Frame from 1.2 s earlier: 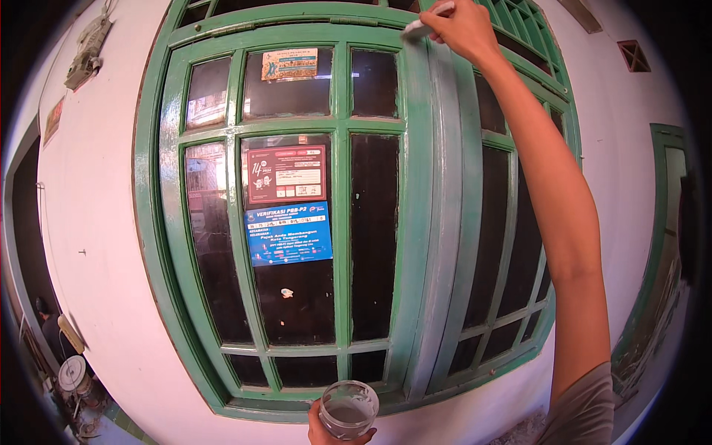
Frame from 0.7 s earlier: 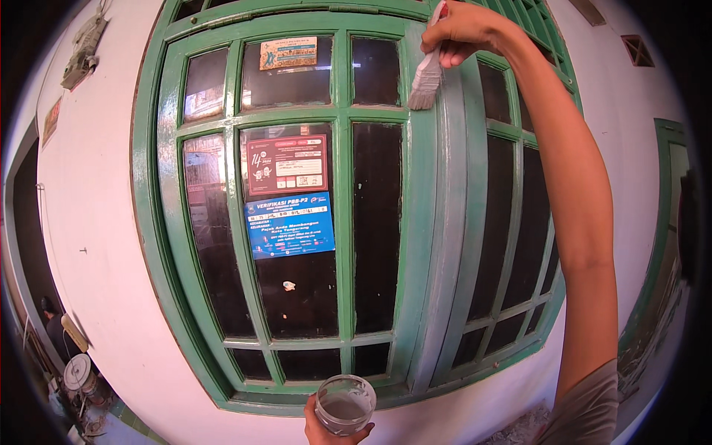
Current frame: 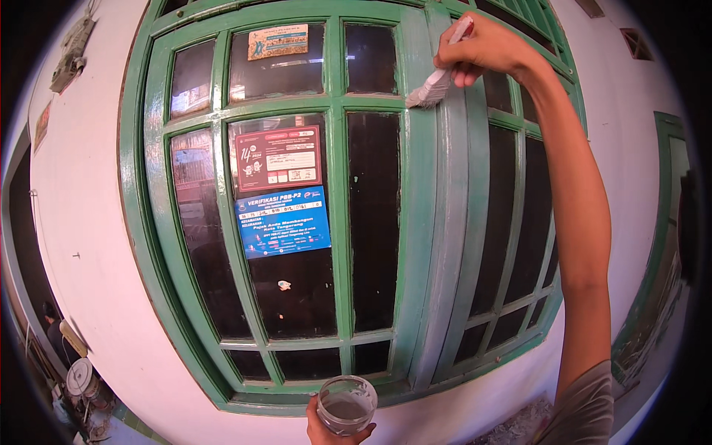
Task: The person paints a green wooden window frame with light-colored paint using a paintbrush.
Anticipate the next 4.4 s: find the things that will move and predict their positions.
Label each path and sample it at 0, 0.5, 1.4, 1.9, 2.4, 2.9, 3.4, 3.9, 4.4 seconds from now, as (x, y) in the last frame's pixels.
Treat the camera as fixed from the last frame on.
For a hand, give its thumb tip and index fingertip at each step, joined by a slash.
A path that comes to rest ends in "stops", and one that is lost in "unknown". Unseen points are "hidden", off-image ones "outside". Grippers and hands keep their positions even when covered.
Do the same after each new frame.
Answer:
paintbrush: (444, 65) (432, 10) (443, 33) (449, 87) (450, 133) (449, 209) (439, 284) (425, 332) (419, 358)
clear plastic paint cup: (347, 405) (346, 405) (353, 411) (357, 414) (360, 415) (355, 417) (355, 417) (361, 418) (354, 419)
right hand: (440, 55)/(443, 62) outside/(438, 8) (440, 29)/(446, 35) (447, 87)/(458, 94) (449, 131)/(462, 139) (452, 212)/(458, 211) (436, 289)/(440, 284) (422, 339)/(426, 333) (417, 366)/(420, 359)

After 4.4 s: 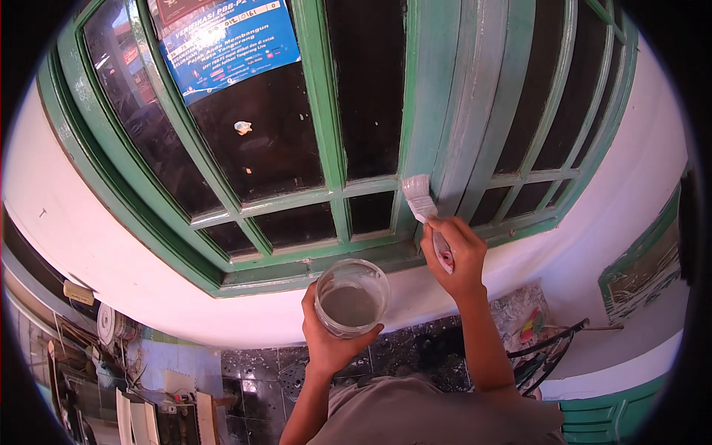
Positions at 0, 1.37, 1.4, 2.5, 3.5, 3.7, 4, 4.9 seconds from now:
paintbrush: (429, 220) (416, 272) (417, 271) (506, 287) (532, 292) (534, 293) (530, 297) (529, 313)
clear plastic paint cup: (352, 298) (369, 304) (368, 303) hidden (444, 325) stops
left hand: (379, 328)/(320, 279) (397, 332)/(341, 286) (397, 332)/(341, 286) unknown
right hand: (427, 231)/(431, 223) (414, 274)/(417, 269) (416, 277)/(419, 272) (513, 282)/(508, 284) (538, 287)/(534, 288) (539, 289)/(535, 289) (534, 292)/(530, 293) (540, 311)/(537, 306)

